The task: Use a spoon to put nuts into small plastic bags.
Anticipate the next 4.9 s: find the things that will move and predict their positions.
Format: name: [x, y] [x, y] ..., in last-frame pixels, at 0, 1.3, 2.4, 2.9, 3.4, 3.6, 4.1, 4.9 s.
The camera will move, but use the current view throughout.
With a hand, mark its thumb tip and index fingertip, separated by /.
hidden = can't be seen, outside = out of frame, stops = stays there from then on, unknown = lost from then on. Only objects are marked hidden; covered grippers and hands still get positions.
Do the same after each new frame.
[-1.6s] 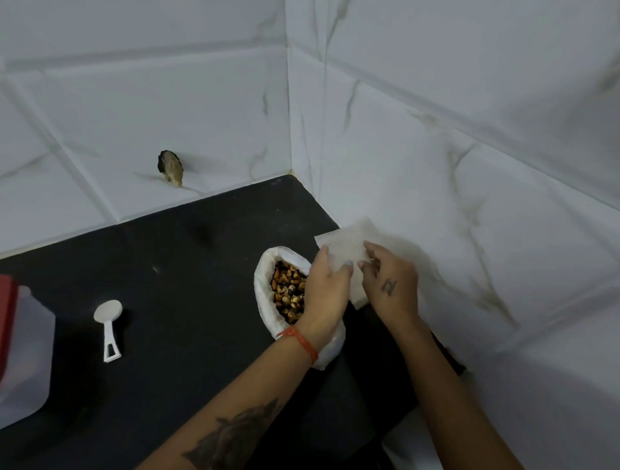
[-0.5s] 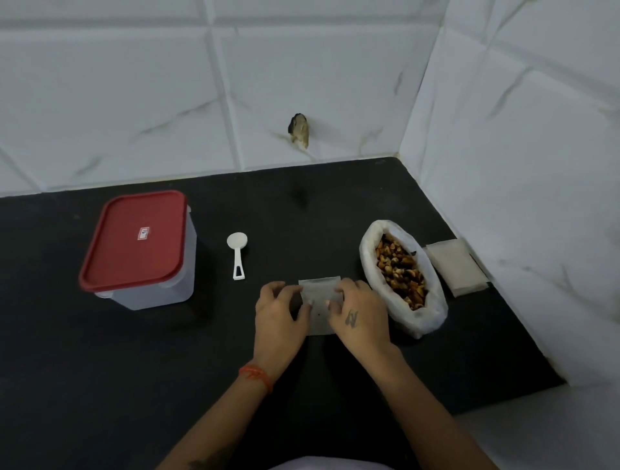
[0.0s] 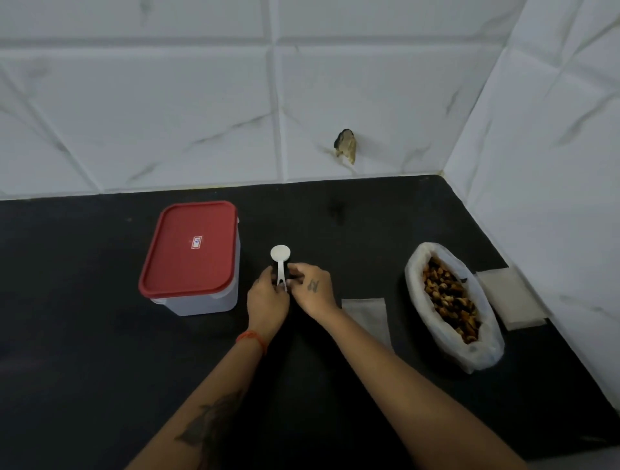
small clear zip bag: [367, 321] [367, 321] [380, 308] [408, 309] [409, 309] [409, 314] [415, 315] [415, 307]
white plastic measuring spoon: [281, 266] [474, 329] [478, 326] [479, 328] [481, 331] [476, 324] [489, 316] [481, 308]
left hand: [278, 287]/[275, 268] [468, 343]/[472, 320] [406, 324]/[365, 266] [445, 339]/[425, 281] [430, 331]/[427, 284] [433, 334]/[426, 289] [438, 332]/[428, 287] [438, 325]/[428, 281]
right hand: [291, 283]/[286, 266] [477, 341]/[476, 329] [380, 292]/[382, 299] [414, 301]/[405, 290] [473, 317]/[498, 340] [467, 325]/[471, 330] [480, 308]/[484, 303] [473, 306]/[471, 313]

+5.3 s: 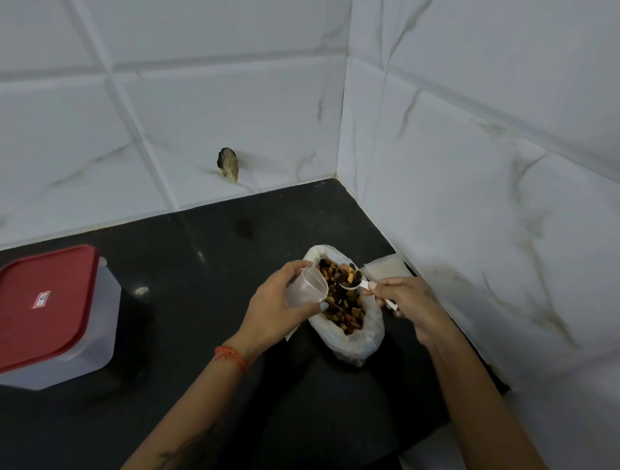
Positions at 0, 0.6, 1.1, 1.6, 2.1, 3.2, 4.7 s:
small clear zip bag: [304, 292] [317, 287] [288, 297] [298, 304] [299, 304] [306, 288] [298, 305]
white plastic measuring spoon: [364, 284] [346, 277] [367, 292] [363, 285] [363, 291] [365, 271] [364, 287]
left hand: [326, 304]/[313, 260] [340, 293]/[329, 257] [310, 305]/[297, 271] [318, 312]/[305, 276] [319, 313]/[306, 276] [328, 299]/[315, 259] [319, 316]/[305, 281]
right hand: [366, 285]/[361, 291] [350, 283]/[353, 285] [367, 284]/[367, 287] [361, 278]/[361, 281] [361, 286]/[361, 291] [368, 270]/[365, 279] [375, 288]/[364, 273]

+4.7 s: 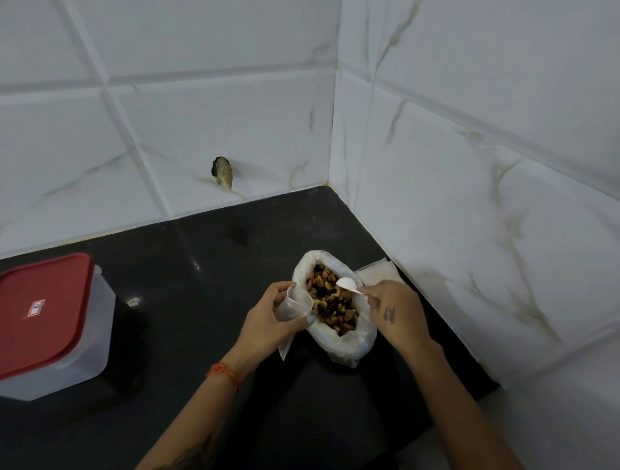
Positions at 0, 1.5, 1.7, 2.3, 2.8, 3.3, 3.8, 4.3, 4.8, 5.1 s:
small clear zip bag: [293, 308] [302, 309] [303, 309] [297, 303] [302, 295] [305, 292] [300, 296] [295, 299] [309, 320] [312, 320]
white plastic measuring spoon: [356, 290] [351, 300] [348, 301] [355, 289] [327, 281] [336, 273] [346, 311] [341, 301] hidden hidden
left hand: [313, 318]/[299, 284] [323, 321]/[308, 283] [323, 321]/[309, 284] [318, 314]/[303, 274] [328, 304]/[313, 266] [330, 305]/[309, 265] [319, 315]/[299, 277] [324, 308]/[295, 276] [298, 303]/[304, 299] [298, 296]/[305, 294]
right hand: [367, 290]/[357, 276] [358, 297]/[354, 304] [355, 297]/[351, 301] [370, 292]/[360, 290] [346, 284]/[332, 276] [350, 283]/[342, 270] [355, 315]/[353, 312] [307, 299]/[314, 284] [318, 292]/[318, 288] [310, 302]/[311, 293]

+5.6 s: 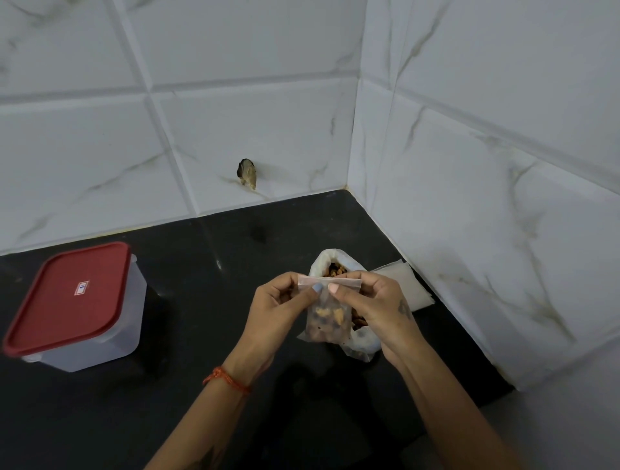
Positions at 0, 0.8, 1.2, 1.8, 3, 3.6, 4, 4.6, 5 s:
small clear zip bag: [327, 310] [322, 311] [322, 310] [318, 307] [328, 304] [322, 302] [322, 303] [321, 306] [316, 303]
left hand: [317, 289]/[323, 287] [315, 291]/[320, 289] [314, 288]/[319, 286] [304, 280]/[310, 286] [313, 279]/[318, 277] [307, 273]/[311, 276] [312, 280]/[318, 277] [322, 275]/[325, 278] [315, 280]/[318, 282]

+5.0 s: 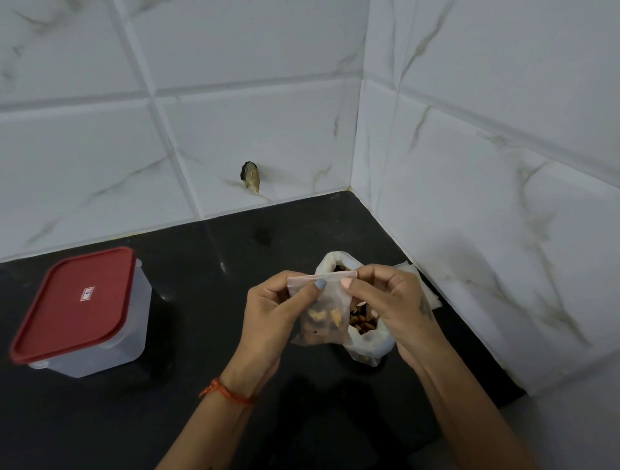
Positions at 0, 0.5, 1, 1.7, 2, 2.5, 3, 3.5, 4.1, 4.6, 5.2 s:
small clear zip bag: [323, 309] [324, 309] [328, 309] [333, 306] [331, 306] [327, 308] [316, 310] [285, 319] [230, 315] [217, 287] [204, 267]
left hand: [321, 286]/[324, 288] [321, 285]/[325, 288] [311, 281]/[327, 283] [305, 286]/[309, 279] [301, 280]/[307, 283] [319, 285]/[317, 282] [301, 284]/[308, 283] [267, 293]/[276, 294] [212, 296]/[222, 296] [194, 273]/[187, 264] [180, 249]/[184, 257]
right hand: [341, 280]/[342, 282] [334, 279]/[331, 279] [340, 278]/[336, 279] [346, 273]/[343, 275] [345, 275]/[342, 278] [341, 278]/[335, 278] [326, 275]/[323, 278] [285, 289]/[279, 290] [248, 288]/[234, 293] [229, 265]/[227, 257] [213, 249]/[212, 247]

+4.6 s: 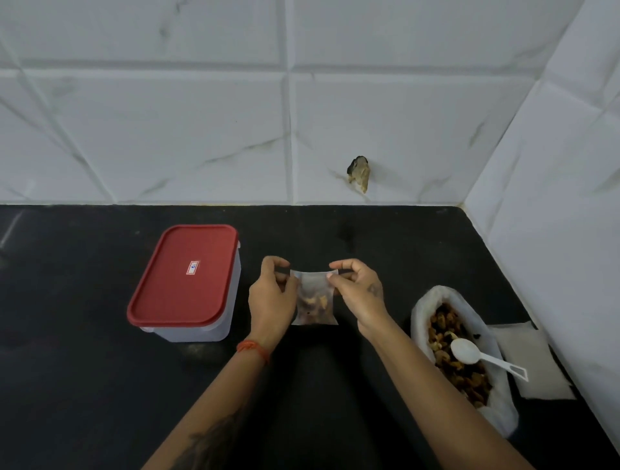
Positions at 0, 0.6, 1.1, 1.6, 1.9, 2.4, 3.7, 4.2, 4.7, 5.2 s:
small clear zip bag: [314, 298] [293, 261] [294, 260] [290, 255] [294, 253] [295, 261] stops
small clear zip bag: hidden hidden hidden hidden hidden hidden [554, 359] [527, 339] [474, 356] [462, 366]
left hand: [292, 274]/[288, 263] [274, 236]/[275, 244] [279, 245]/[276, 240] [285, 260]/[283, 244] [295, 258]/[294, 239] [463, 291]/[457, 260] [564, 378]/[547, 346] [574, 372]/[510, 309] [513, 396]/[464, 321] [480, 402]/[465, 332]
right hand: [329, 275]/[328, 266] [305, 243]/[303, 241] [301, 249]/[302, 234] [296, 265]/[296, 244] [306, 262]/[305, 237] [486, 290]/[492, 263] [576, 366]/[586, 368] [521, 365]/[540, 360] [501, 349]/[497, 338] [472, 355]/[464, 350]

